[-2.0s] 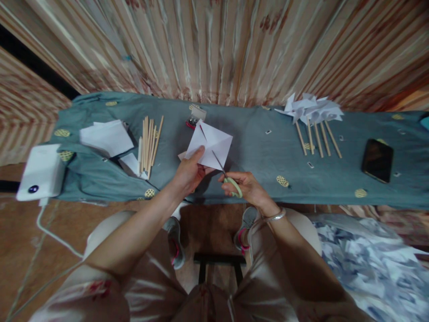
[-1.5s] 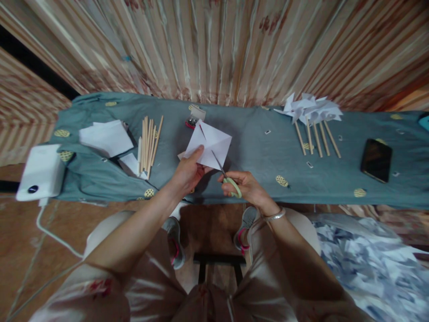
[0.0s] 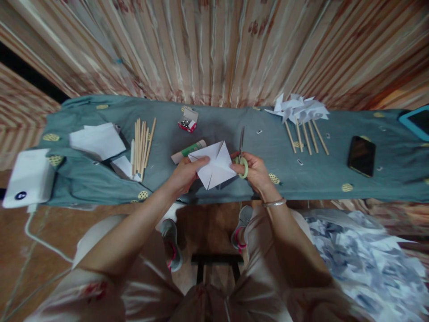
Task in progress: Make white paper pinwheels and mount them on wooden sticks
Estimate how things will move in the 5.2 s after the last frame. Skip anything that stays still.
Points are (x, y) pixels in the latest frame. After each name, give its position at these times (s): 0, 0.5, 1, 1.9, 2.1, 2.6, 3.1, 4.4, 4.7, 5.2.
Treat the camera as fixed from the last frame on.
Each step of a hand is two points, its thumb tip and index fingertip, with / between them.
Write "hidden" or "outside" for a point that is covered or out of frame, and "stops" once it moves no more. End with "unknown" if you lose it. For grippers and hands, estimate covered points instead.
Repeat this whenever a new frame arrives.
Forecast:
white paper square with diagonal slits: (213, 165) (219, 146) (206, 147) (196, 139) (197, 140) (198, 141) (198, 140) (197, 140) (201, 143) (202, 143)
scissors with light green handles: (240, 156) (240, 152) (230, 154) (218, 177) stops
left hand: (213, 159)/(213, 159) (203, 141)/(213, 148) (212, 155)/(207, 149) (203, 146)/(198, 141) (204, 147)/(199, 143) (206, 148)/(200, 145) (205, 148)/(200, 145) (205, 148)/(199, 145) (206, 152)/(201, 149) (207, 152)/(201, 148)
right hand: (229, 167)/(232, 159) (225, 159)/(232, 153) (217, 161)/(222, 156) (214, 186)/(213, 185) stops

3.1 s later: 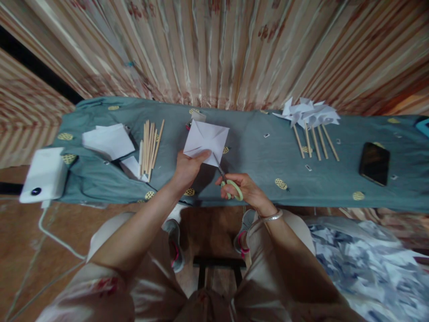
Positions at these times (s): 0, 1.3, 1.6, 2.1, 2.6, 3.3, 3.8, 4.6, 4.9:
white paper square with diagonal slits: (206, 143) (205, 143) (210, 146) (210, 146) (211, 146) (212, 146) (209, 142) (219, 163) (226, 176)
scissors with light green handles: (225, 179) (226, 179) (225, 179) (226, 179) (226, 178) (226, 177) (228, 180) (253, 159) (255, 159)
left hand: (213, 151)/(207, 147) (213, 151)/(207, 147) (214, 155)/(208, 151) (215, 155)/(209, 151) (215, 157)/(209, 152) (216, 156)/(210, 152) (213, 152)/(208, 146) (220, 171)/(217, 157) (222, 184)/(222, 165)
right hand: (220, 188)/(219, 188) (218, 190)/(220, 188) (218, 189)/(219, 187) (218, 189)/(219, 188) (219, 190)/(219, 188) (218, 188)/(220, 187) (219, 191)/(221, 189) (250, 172)/(257, 158) (257, 170)/(260, 156)

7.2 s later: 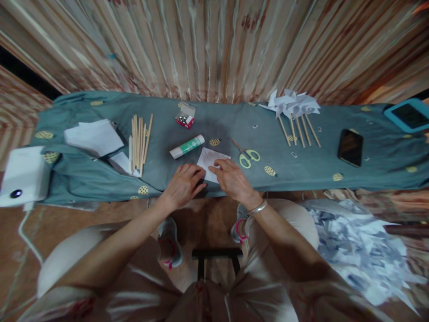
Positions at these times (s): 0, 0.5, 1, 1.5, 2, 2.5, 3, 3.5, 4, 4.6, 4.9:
green and white glue stick: (188, 146) (188, 146) (188, 146) (188, 146) (188, 146) (190, 144) (217, 144) (228, 145) (238, 142) (226, 149) (224, 148)
white glue stick cap: (176, 153) (176, 153) (176, 153) (176, 153) (176, 153) (176, 151) (197, 153) (186, 159) stops
left hand: (205, 183)/(206, 174) (195, 182)/(195, 180) (211, 184)/(217, 170) (212, 184)/(216, 171) (208, 178)/(215, 165) (184, 151)/(183, 147) (206, 156)/(207, 151) (193, 160)/(196, 148) (214, 185)/(217, 171) (214, 192)/(219, 175) (215, 192)/(219, 175)
right hand: (217, 173)/(207, 170) (219, 173)/(208, 170) (225, 173)/(212, 170) (225, 182)/(217, 184) (238, 173)/(227, 176) (216, 160)/(211, 157) (215, 142)/(216, 148) (230, 136)/(224, 144) (227, 145)/(231, 151) (214, 157)/(222, 158) (211, 157)/(221, 157)

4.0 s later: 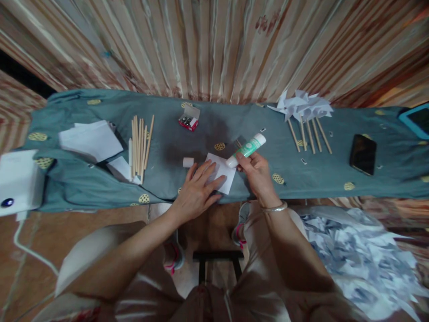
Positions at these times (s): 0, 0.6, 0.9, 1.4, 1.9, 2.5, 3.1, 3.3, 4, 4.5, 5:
green and white glue stick: (247, 149) (233, 155) (230, 154) (227, 154) (223, 155) (220, 157) (219, 161) (220, 162) (228, 165) (232, 166) (236, 160)
right hand: (236, 154)/(238, 159) (220, 164)/(228, 165) (217, 164)/(227, 163) (214, 166)/(223, 163) (211, 168)/(221, 165) (210, 170)/(218, 165) (210, 173)/(215, 168) (211, 175)/(216, 169) (217, 178)/(223, 170) (220, 177)/(224, 172) (222, 172)/(228, 169)

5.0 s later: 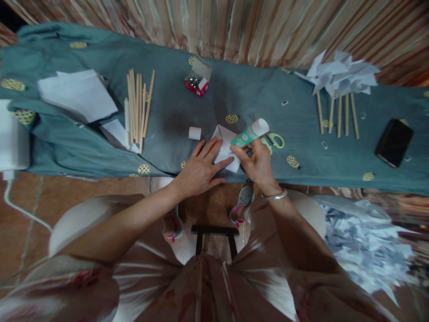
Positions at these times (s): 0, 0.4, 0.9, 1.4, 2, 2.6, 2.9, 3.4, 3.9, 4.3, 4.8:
green and white glue stick: (249, 135) (246, 131) (242, 129) (236, 130) (233, 133) (238, 135) (241, 135) (243, 131) (238, 130) (236, 133) (283, 121)
right hand: (231, 146)/(238, 145) (230, 143)/(237, 142) (225, 141)/(234, 140) (222, 142)/(230, 141) (220, 146)/(228, 143) (225, 149)/(233, 146) (227, 149)/(234, 143) (227, 143)/(234, 140) (223, 142)/(231, 140) (223, 147)/(230, 143) (265, 123)/(263, 128)

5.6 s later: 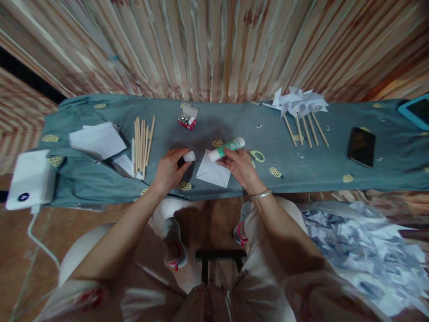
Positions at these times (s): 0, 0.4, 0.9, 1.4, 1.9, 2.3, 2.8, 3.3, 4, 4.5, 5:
green and white glue stick: (227, 149) (225, 149) (222, 151) (223, 150) (221, 150) (218, 153) (192, 151) stops
white glue stick cap: (189, 157) (196, 158) (200, 158) (201, 157) (200, 156) (199, 159) (177, 158) stops
left hand: (190, 162)/(192, 152) (199, 163)/(198, 153) (201, 164)/(201, 153) (201, 163)/(200, 151) (202, 162)/(201, 150) (204, 163)/(203, 151) (186, 159)/(185, 153) (217, 187)/(218, 179) (216, 188)/(219, 187) stops
right hand: (223, 148)/(224, 151) (221, 148)/(221, 151) (219, 151)/(220, 153) (217, 150)/(219, 152) (214, 150)/(215, 153) (209, 154)/(212, 158) (232, 156)/(231, 154) (233, 183)/(223, 174) (228, 189)/(227, 183) (227, 185)/(227, 185) (224, 181)/(225, 183)

